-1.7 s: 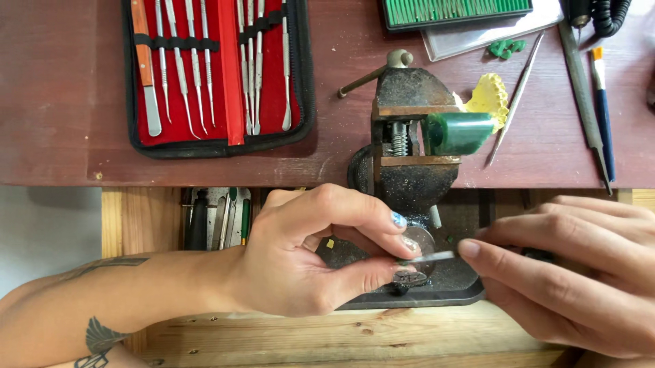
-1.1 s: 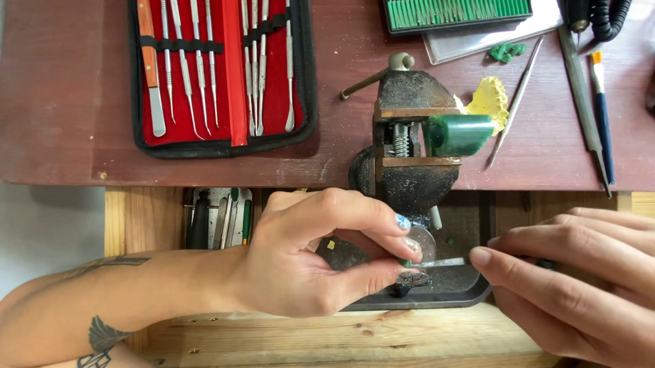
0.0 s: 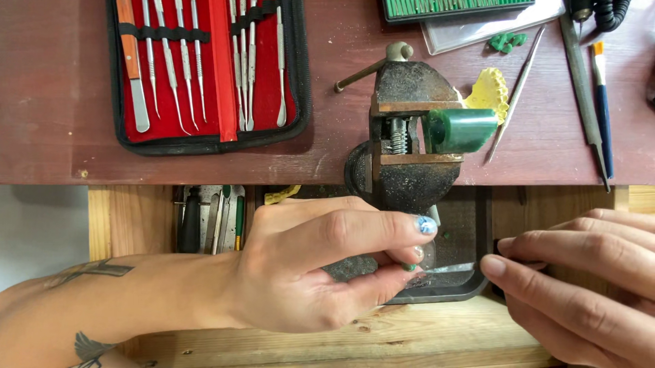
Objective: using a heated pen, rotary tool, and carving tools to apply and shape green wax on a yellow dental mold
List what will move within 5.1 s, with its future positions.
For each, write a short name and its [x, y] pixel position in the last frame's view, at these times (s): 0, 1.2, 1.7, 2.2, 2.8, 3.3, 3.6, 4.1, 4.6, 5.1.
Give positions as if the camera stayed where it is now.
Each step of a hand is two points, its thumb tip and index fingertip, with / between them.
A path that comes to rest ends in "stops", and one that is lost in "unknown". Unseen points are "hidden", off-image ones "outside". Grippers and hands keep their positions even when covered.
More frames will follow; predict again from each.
small green wax piece: [410, 267] [411, 265] [407, 262] [406, 264] [405, 265] [405, 265] [401, 267] [397, 270] stops
small flat metal file: [458, 268] [451, 257] [456, 261] [443, 256] [440, 257] [468, 259] [460, 252] [445, 262] [433, 264] [428, 262]
left hand: [414, 260]/[418, 225] [413, 262]/[414, 226] [412, 267]/[403, 205] [416, 269]/[401, 211] [416, 270]/[401, 213] [410, 271]/[399, 219] [410, 270]/[396, 243] [410, 274]/[397, 232] stops
right hand: [508, 278]/[487, 257] [487, 279]/[475, 248] [496, 271]/[484, 251] [478, 271]/[468, 244] [481, 273]/[466, 248] [510, 278]/[496, 249] [502, 259]/[488, 240] [482, 268]/[468, 248] [473, 273]/[458, 253] [465, 277]/[454, 252]

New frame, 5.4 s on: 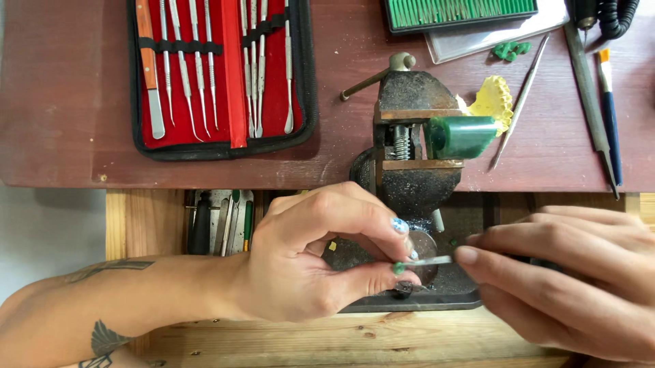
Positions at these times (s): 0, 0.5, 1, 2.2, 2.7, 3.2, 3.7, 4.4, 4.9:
small flat metal file: [439, 260] [467, 248] [452, 269] [436, 272] [432, 270] [447, 262] [431, 270] stops
left hand: [411, 281]/[393, 235] [404, 291]/[400, 273] [414, 296]/[391, 276] [415, 289]/[376, 275] [412, 289]/[374, 278] [411, 297]/[375, 276] [415, 290]/[371, 275] stops
right hand: [477, 278]/[462, 253] [503, 255]/[493, 238] [489, 276]/[477, 257] [474, 288]/[458, 261] [476, 283]/[456, 259] [476, 269]/[472, 247] [464, 287]/[455, 257] [468, 288]/[455, 263] [467, 293]/[458, 264]

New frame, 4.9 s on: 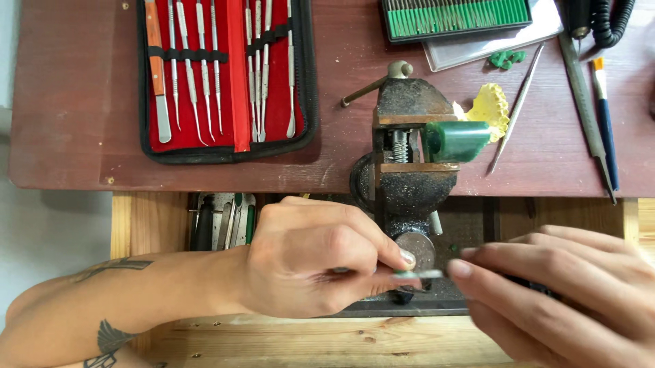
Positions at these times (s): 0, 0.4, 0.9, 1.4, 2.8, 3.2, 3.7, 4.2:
small flat metal file: [430, 274] [465, 239] [463, 234] [458, 244] [440, 266] [456, 263] [448, 261] [425, 259]
left hand: [413, 284]/[370, 273] [399, 291]/[407, 274] [403, 283]/[392, 271] [407, 275]/[399, 266] [404, 276]/[398, 259] [414, 272]/[403, 239] stops
right hand: [464, 293]/[455, 264] [494, 243]/[490, 229] [491, 235]/[492, 222] [487, 243]/[481, 229] [474, 277]/[465, 254] [491, 278]/[479, 250] [482, 272]/[474, 249] [460, 268]/[454, 246]

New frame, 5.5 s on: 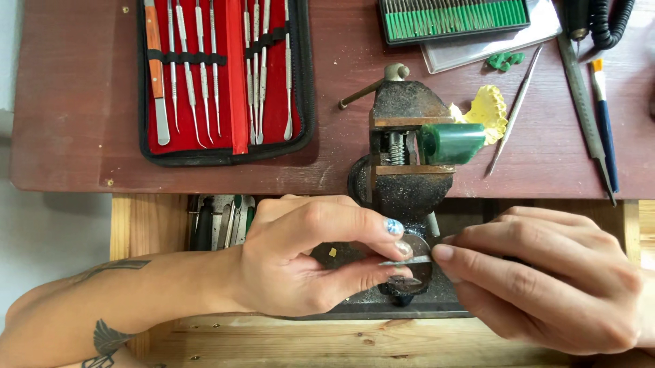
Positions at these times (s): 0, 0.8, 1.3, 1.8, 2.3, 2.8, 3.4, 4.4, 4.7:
small flat metal file: [419, 260] [427, 265] [417, 259] [457, 249] [434, 262] [425, 265] [420, 265] [455, 260] [449, 260]
left hand: [404, 272]/[384, 230] [407, 269]/[390, 227] [405, 268]/[390, 216] [396, 271]/[392, 216] [396, 269]/[389, 216] [398, 266]/[392, 240] [394, 269]/[392, 244] [395, 268]/[389, 229] [407, 273]/[391, 220]
right hand: [453, 272]/[444, 248] [458, 274]/[454, 252] [448, 268]/[443, 247] [487, 256]/[481, 236] [465, 277]/[459, 253] [455, 275]/[451, 255] [451, 277]/[447, 252] [492, 263]/[477, 244] [482, 261]/[470, 245]

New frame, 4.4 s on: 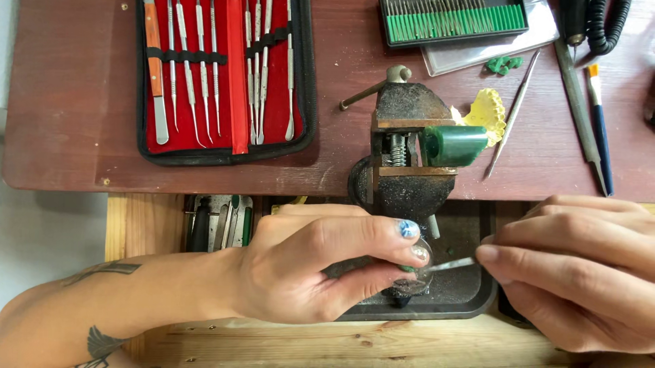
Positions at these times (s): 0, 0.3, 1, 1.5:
small flat metal file: [460, 263] [454, 263] [510, 229] [542, 134]
left hand: [402, 270]/[398, 231] [414, 275]/[401, 223] [393, 278]/[411, 283] outside
right hand: [497, 266]/[481, 247] [487, 264]/[475, 247] [546, 250]/[543, 221] [552, 159]/[541, 137]

